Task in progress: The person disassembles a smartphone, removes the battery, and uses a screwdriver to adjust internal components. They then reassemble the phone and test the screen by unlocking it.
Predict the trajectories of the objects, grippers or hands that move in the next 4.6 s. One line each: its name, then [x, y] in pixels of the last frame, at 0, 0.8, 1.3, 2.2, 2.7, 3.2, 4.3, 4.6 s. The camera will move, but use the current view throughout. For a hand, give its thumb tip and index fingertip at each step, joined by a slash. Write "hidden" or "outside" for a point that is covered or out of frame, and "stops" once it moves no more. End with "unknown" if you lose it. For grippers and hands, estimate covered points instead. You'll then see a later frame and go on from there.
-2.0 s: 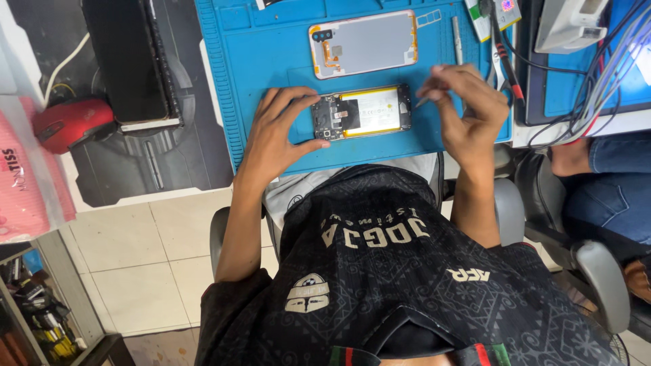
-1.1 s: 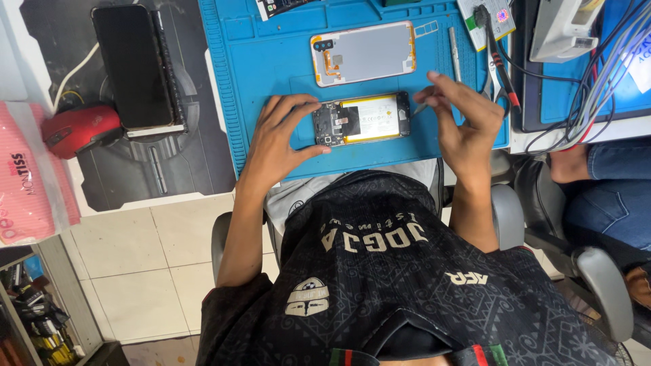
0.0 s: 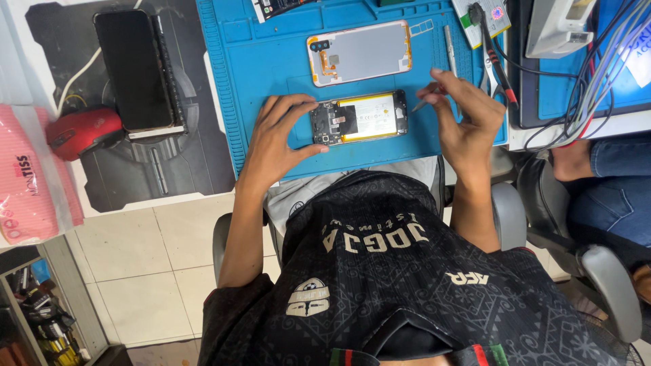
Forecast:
smartphone with back cover removed: [358, 118] [359, 119] [366, 96] [372, 52] [370, 50] [372, 49] [358, 27] [362, 17]
small red-capped screwdriver: [426, 99] [451, 71] [436, 85] [440, 73] [440, 73] [440, 73] hidden hidden
left hand: [326, 155]/[315, 107] [327, 155]/[314, 96] [373, 107]/[327, 21] outside outside outside outside outside
right hand: [429, 93]/[434, 70] [451, 64]/[488, 23] [409, 80]/[411, 45] [408, 46]/[358, 38] [407, 43]/[359, 43] [409, 41]/[360, 43] [372, 60]/[356, 48] [389, 32]/[360, 29]

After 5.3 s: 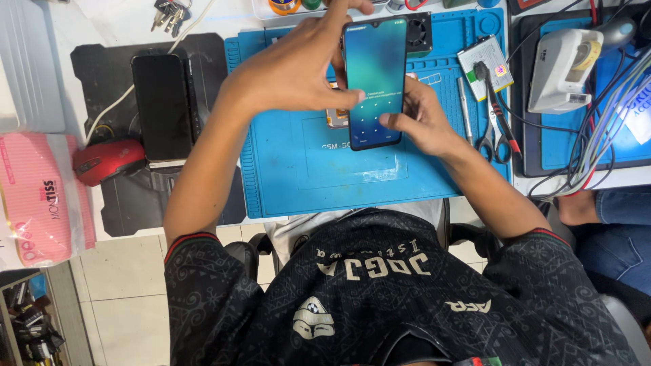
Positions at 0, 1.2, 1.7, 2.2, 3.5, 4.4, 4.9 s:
smartphone with back cover removed: [374, 84] [402, 59] [399, 60] [398, 62] [399, 62] [404, 63] [394, 62]
left hand: [356, 95]/outside [379, 103]/[370, 12] [374, 101]/[362, 25] [376, 100]/[364, 26] [377, 101]/[368, 25] [379, 102]/[372, 28] [375, 94]/[368, 21]
right hand: [385, 120]/[372, 88] [402, 91]/[398, 54] [400, 87]/[395, 51] [398, 89]/[395, 54] [384, 105]/[392, 60] [393, 88]/[394, 65] [402, 108]/[389, 56]

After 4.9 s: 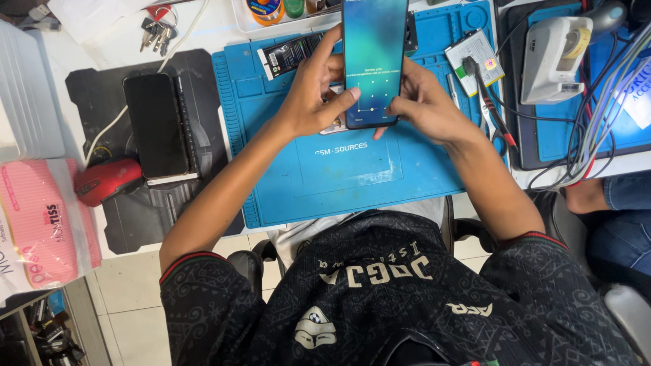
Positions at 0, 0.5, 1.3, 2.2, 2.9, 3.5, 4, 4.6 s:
smartphone with back cover removed: [373, 61] [374, 61] [374, 64] [371, 66] [359, 73] [360, 75] [358, 77] [357, 79]
left hand: [357, 95]/[344, 23] [358, 93]/[343, 25] [354, 95]/[351, 35] [359, 93]/[343, 25] [382, 107]/[350, 28] [383, 109]/[356, 35] [380, 110]/[347, 31] [380, 116]/[351, 42]
right hand: [386, 106]/[369, 55] [394, 100]/[370, 62] [399, 67]/[368, 67] [412, 55]/[361, 72] [384, 80]/[361, 96] [386, 82]/[366, 104] [383, 83]/[370, 106] [385, 90]/[376, 113]

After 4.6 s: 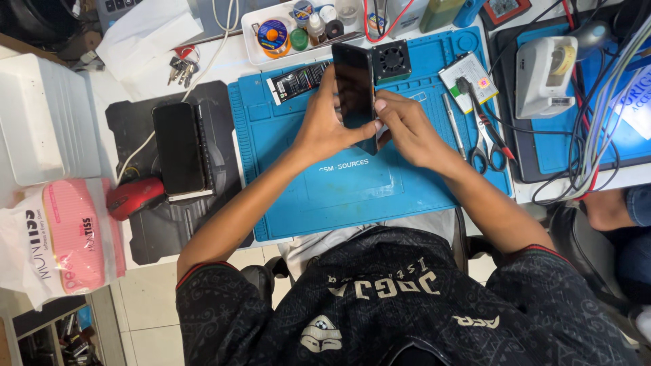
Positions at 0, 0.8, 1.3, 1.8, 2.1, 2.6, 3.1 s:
smartphone with back cover removed: [355, 96] [338, 97] [349, 133] [347, 116] [331, 114] [343, 109] [339, 111]
left hand: [377, 127]/[348, 65] [373, 144]/[343, 80] [332, 169]/[295, 106] [320, 151]/[292, 88] [298, 136]/[283, 89] [271, 98]/[268, 99] [201, 136]/[131, 114]
right hand: [380, 103]/[374, 126] [369, 152]/[362, 77] [374, 160]/[375, 87] [369, 143]/[382, 71] [355, 139]/[353, 84] [374, 102]/[361, 122] [364, 116]/[348, 116]

